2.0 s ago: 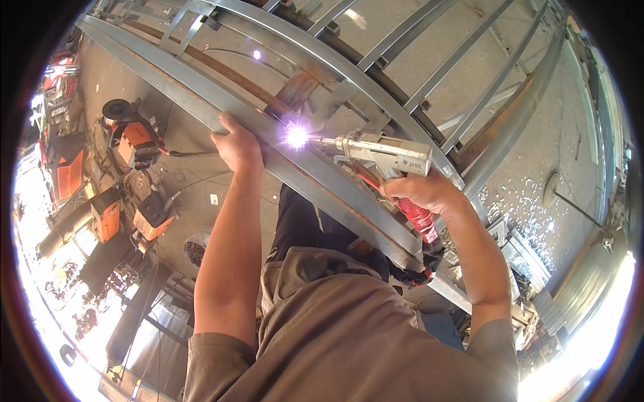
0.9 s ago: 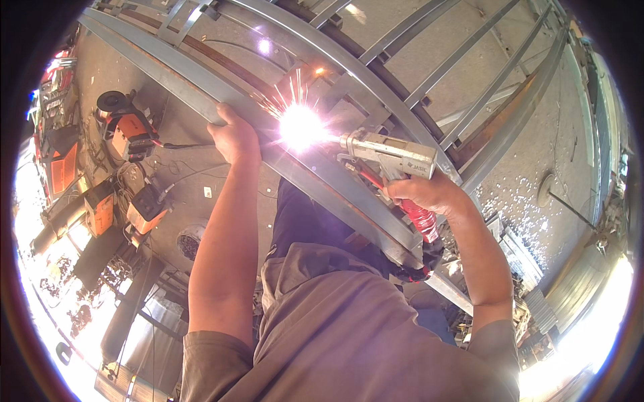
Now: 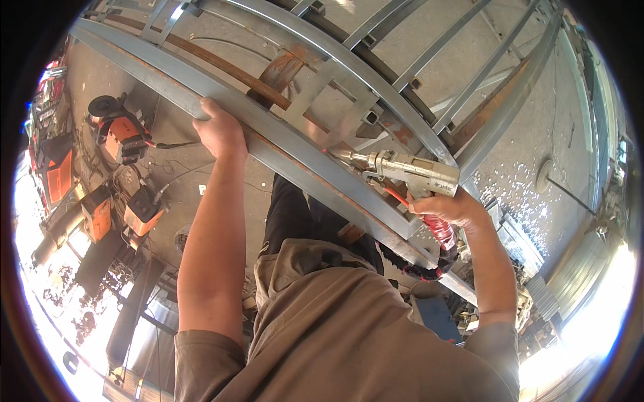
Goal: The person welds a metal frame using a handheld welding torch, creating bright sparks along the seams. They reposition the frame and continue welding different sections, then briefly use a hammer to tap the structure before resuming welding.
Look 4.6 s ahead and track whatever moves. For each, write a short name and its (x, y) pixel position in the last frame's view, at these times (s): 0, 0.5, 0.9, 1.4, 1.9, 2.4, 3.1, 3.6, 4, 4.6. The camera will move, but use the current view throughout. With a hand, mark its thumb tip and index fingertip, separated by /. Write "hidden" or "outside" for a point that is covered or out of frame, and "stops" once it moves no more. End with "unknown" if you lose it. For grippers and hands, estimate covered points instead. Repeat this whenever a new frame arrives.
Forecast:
handheld welding torch with red grip: (419, 173) (418, 175) (421, 176) (423, 181) (483, 248) (424, 233) (419, 213) (423, 212) (422, 217) (418, 220)
left hand: (204, 96)/(205, 116) (205, 97)/(204, 117) (204, 98)/(204, 116) (205, 96)/(204, 116) (201, 95)/(202, 112) (205, 100)/(207, 121) (255, 145)/(239, 143) (257, 152)/(243, 146) stops
right hand: (411, 208)/(404, 190) (411, 210)/(410, 197) (412, 211)/(405, 192) (416, 216)/(409, 196) (469, 271)/(473, 246) (404, 235)/(434, 232) (404, 206)/(436, 214) (405, 206)/(435, 214) (406, 210)/(434, 217) (401, 213)/(431, 220)

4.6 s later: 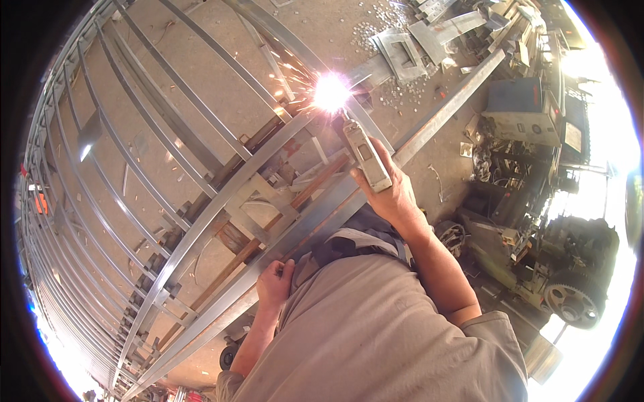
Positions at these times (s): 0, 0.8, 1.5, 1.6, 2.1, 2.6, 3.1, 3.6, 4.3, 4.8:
handheld welding torch with red grip: (366, 155) (414, 179) (456, 179) (458, 174) (460, 163) (458, 158) (443, 52) (413, 39) (414, 44) (414, 44)
large steel railing frame: (106, 199) (106, 199) (163, 158) (165, 153) (184, 127) (183, 113) (181, 100) (212, 114) (202, 177) (231, 177)
left hand: (292, 261)/(286, 269) (298, 240)/(293, 240) (363, 150)/(343, 150) (360, 150)/(341, 151) (367, 158)/(346, 150) (363, 161)/(344, 153) (373, 162)/(340, 154) (378, 181)/(357, 157) stops
right hand: (354, 173)/(370, 139) (397, 198)/(415, 163) (444, 201)/(456, 169) (446, 197)/(456, 164) (452, 183)/(457, 151) (451, 178)/(455, 146) (433, 59)/(421, 55) (415, 34)/(403, 47) (377, 135)/(376, 136) (356, 147)/(348, 144)

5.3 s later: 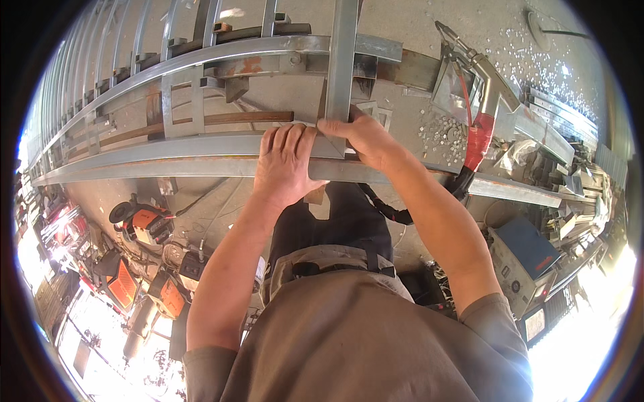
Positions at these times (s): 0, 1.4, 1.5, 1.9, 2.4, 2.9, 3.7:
hammer with orange handle: (473, 191) (473, 191) (473, 191) (473, 191) (473, 191) (466, 182) (494, 251)
large steel railing frame: (116, 45) outside outside outside stops
left hand: (320, 179)/(313, 127) (292, 145)/(292, 99) (290, 143)/(288, 95) (272, 142)/(247, 114) (443, 245)/(446, 227) (467, 216)/(474, 206) (437, 246)/(428, 236)
right hand: (317, 127)/(324, 118) (391, 271)/(399, 257) (399, 275)/(406, 263) (432, 274)/(430, 270) (454, 233)/(452, 232) (460, 192)/(461, 190) (482, 254)/(482, 253)

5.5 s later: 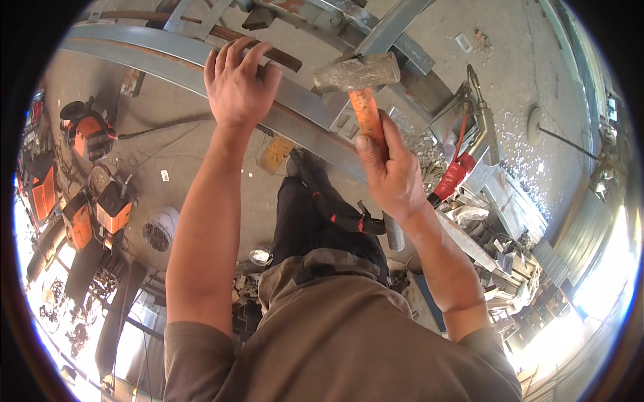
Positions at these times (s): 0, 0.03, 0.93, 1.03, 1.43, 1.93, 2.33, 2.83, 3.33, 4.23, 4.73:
handheld welding torch with red grip: (483, 126) (483, 126) (483, 126) (483, 126) (483, 126) (483, 126) (483, 126) (483, 126) (483, 126) (470, 130) (503, 163)
hammer with orange handle: (366, 111) (363, 113) (397, 242) (391, 260) (364, 273) (352, 271) (351, 263) (342, 260) (381, 242) stops
left hand: (269, 64)/(267, 44) (269, 64)/(266, 43) (310, 102)/(302, 86) (312, 106)/(301, 80) (300, 98)/(294, 73) (304, 102)/(297, 78) (300, 93)/(285, 68) (298, 91)/(284, 67) (299, 89)/(285, 72) (314, 101)/(313, 84) (319, 102)/(319, 84)
right hand: (354, 141)/(367, 116) (355, 140)/(369, 115) (395, 267)/(413, 243) (387, 284)/(401, 265) (362, 284)/(358, 282) (352, 275)/(347, 277) (352, 266)/(348, 268) (347, 263)/(344, 267) (351, 279)/(353, 278) (440, 148)/(434, 147) (457, 187)/(461, 178)

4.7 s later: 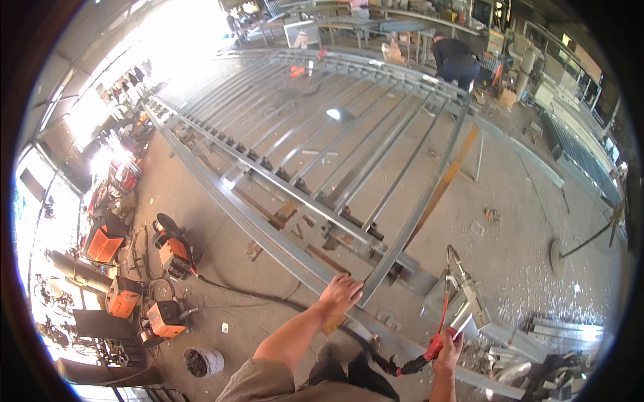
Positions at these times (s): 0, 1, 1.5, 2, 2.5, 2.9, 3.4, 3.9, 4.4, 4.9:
handheld welding torch with red grip: (467, 301) hidden (445, 223) (371, 244) (364, 240) (359, 240) (361, 245) stops
large steel railing frame: (297, 129) (296, 191) stops
left hand: (360, 295)/(361, 285) (306, 356)/(302, 351) (316, 365)/(318, 357) (310, 349)/(314, 346) (312, 341)/(313, 337) (310, 338)/(313, 335) (309, 334)/(314, 333) (312, 333)/(318, 331) stops

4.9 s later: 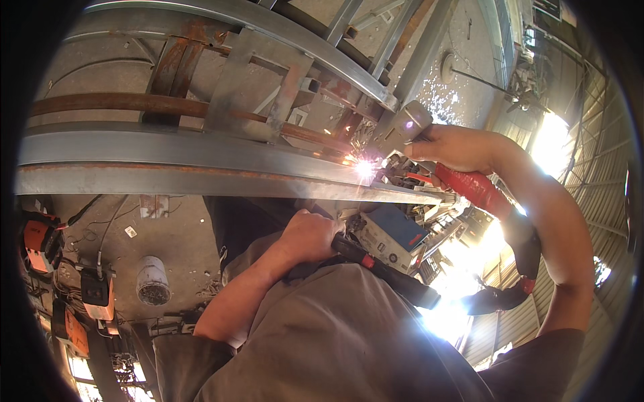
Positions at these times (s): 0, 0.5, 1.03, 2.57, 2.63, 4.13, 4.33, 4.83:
handheld welding torch with red grip: (406, 130) (413, 137) (467, 186) (394, 224) stops
left hand: (341, 247)/(333, 237) (336, 252)/(335, 235) (296, 239)/(292, 222) (252, 251)/(253, 238) (252, 250)/(253, 238) (257, 251)/(258, 235) stops
right hand: (406, 150)/(413, 149) (414, 160)/(419, 158) (461, 214)/(450, 188) (388, 238)/(398, 213) stops

